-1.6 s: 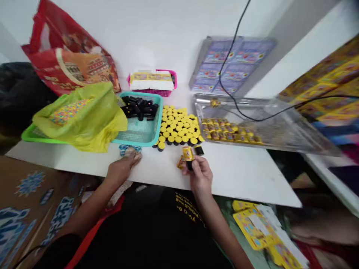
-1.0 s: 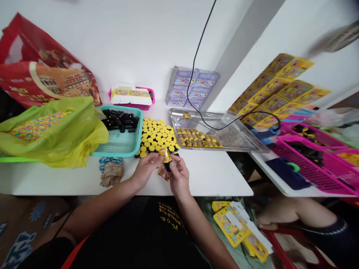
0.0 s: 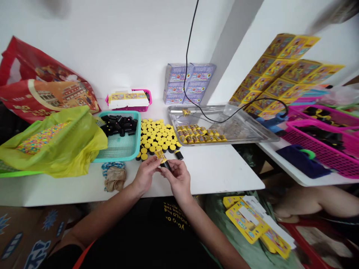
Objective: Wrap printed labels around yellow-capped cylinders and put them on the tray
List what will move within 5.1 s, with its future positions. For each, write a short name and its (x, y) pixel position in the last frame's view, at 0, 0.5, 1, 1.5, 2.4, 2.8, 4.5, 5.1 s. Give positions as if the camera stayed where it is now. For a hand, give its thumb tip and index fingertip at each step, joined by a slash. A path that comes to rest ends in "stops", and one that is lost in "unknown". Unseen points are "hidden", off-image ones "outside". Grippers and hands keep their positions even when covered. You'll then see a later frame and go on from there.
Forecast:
yellow-capped black cylinder with printed sleeve: (163, 160) (165, 162) (166, 163) (164, 159) (164, 163) (166, 164) (223, 133) (221, 132)
left hand: (161, 159)/(164, 158) (166, 160)/(166, 158) (163, 159)/(165, 159) (164, 158)/(165, 159) (165, 161)/(167, 163) (169, 164)/(169, 166) (164, 166)/(160, 173) (123, 176)/(122, 172)
right hand: (163, 169)/(169, 163) (163, 169)/(167, 164) (161, 171)/(168, 165) (167, 167)/(169, 160) (164, 171)/(166, 160) (167, 171)/(170, 163) (221, 134)/(223, 136) (198, 166)/(199, 169)

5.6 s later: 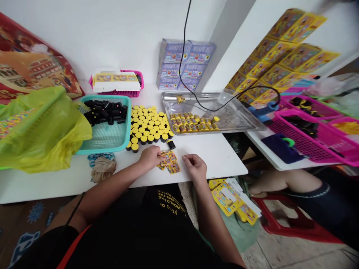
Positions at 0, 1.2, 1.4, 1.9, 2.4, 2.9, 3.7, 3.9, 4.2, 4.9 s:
yellow-capped black cylinder: (171, 145) (171, 145) (171, 145) (175, 144) (168, 150) (166, 147) (167, 151) (164, 153) stops
yellow printed label sleeve: (165, 156) (165, 149) (165, 149) (162, 150) (161, 153) (160, 152) (160, 153) (158, 157) stops
left hand: (164, 158)/(160, 156) (166, 152)/(165, 150) (164, 150)/(160, 155) (164, 152)/(158, 154) (164, 154)/(159, 157) (166, 154)/(163, 153) (164, 150)/(163, 151) (164, 149)/(162, 152) (164, 149)/(161, 153) (161, 146)/(162, 151)
right hand: (183, 156)/(184, 158) (169, 151)/(170, 154) (171, 149)/(171, 153) (171, 146)/(174, 144) (166, 152)/(168, 146) (165, 145)/(169, 145) (162, 154)/(167, 149) (161, 156)/(164, 151) (163, 155)/(164, 152) (160, 155)/(162, 150)

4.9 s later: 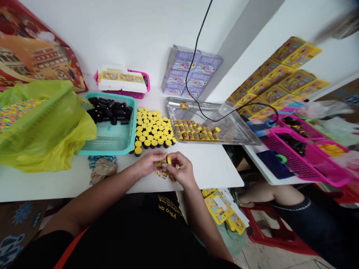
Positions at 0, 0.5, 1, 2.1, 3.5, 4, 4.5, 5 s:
yellow-capped black cylinder: (168, 161) (164, 160) (162, 156) (163, 157) (165, 157) (164, 157) (166, 156) (180, 115)
yellow printed label sleeve: (162, 162) (160, 156) (162, 152) (163, 153) (166, 154) (164, 154) (165, 155) (180, 115)
left hand: (166, 153)/(165, 157) (164, 149)/(163, 153) (163, 150)/(164, 151) (164, 150)/(165, 152) (163, 150)/(167, 155) (166, 152)/(167, 157) (166, 152)/(165, 150) (164, 156)/(158, 160)
right hand: (163, 162)/(166, 157) (161, 163)/(165, 153) (164, 160)/(164, 154) (164, 160)/(164, 152) (166, 160)/(166, 153) (168, 160)/(164, 155) (161, 160)/(165, 154) (178, 119)/(181, 115)

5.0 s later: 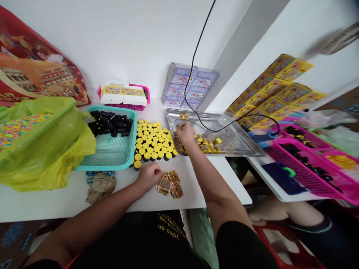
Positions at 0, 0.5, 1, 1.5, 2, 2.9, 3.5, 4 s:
yellow-capped black cylinder: (180, 128) (178, 136) stops
yellow printed label sleeve: (180, 128) (178, 136) stops
left hand: (165, 170)/(159, 175) (162, 178)/(158, 178) (161, 170)/(161, 175) (161, 167)/(161, 166) (167, 168)/(168, 171) (167, 168)/(161, 174) (168, 169)/(165, 170) (167, 168)/(162, 173)
right hand: (178, 131)/(182, 127) (183, 138)/(182, 139) (171, 174)/(172, 171) (174, 167)/(174, 169) (171, 169)/(173, 171) (169, 169)/(168, 171) (173, 170)/(173, 172) (175, 168)/(175, 167)

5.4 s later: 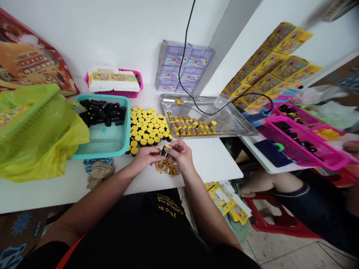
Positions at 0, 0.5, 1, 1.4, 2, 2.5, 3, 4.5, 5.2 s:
right hand: (165, 147)/(172, 147) (164, 147)/(171, 147) (162, 149)/(170, 149) (163, 147)/(170, 149) (166, 152)/(172, 152) (166, 149)/(174, 153) (166, 152)/(174, 154) (164, 160)/(167, 153) unknown

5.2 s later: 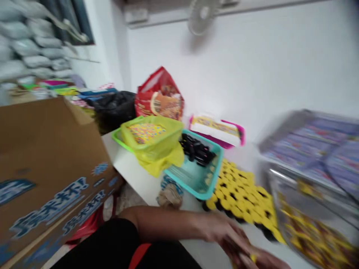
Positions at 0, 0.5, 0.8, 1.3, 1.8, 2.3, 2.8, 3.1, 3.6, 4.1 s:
yellow-capped black cylinder: hidden hidden hidden (217, 228) (238, 243) (238, 235) (235, 241) (235, 240) stops
yellow printed label sleeve: hidden hidden hidden (207, 228) (233, 242) (241, 229) (238, 235) (236, 234) stops

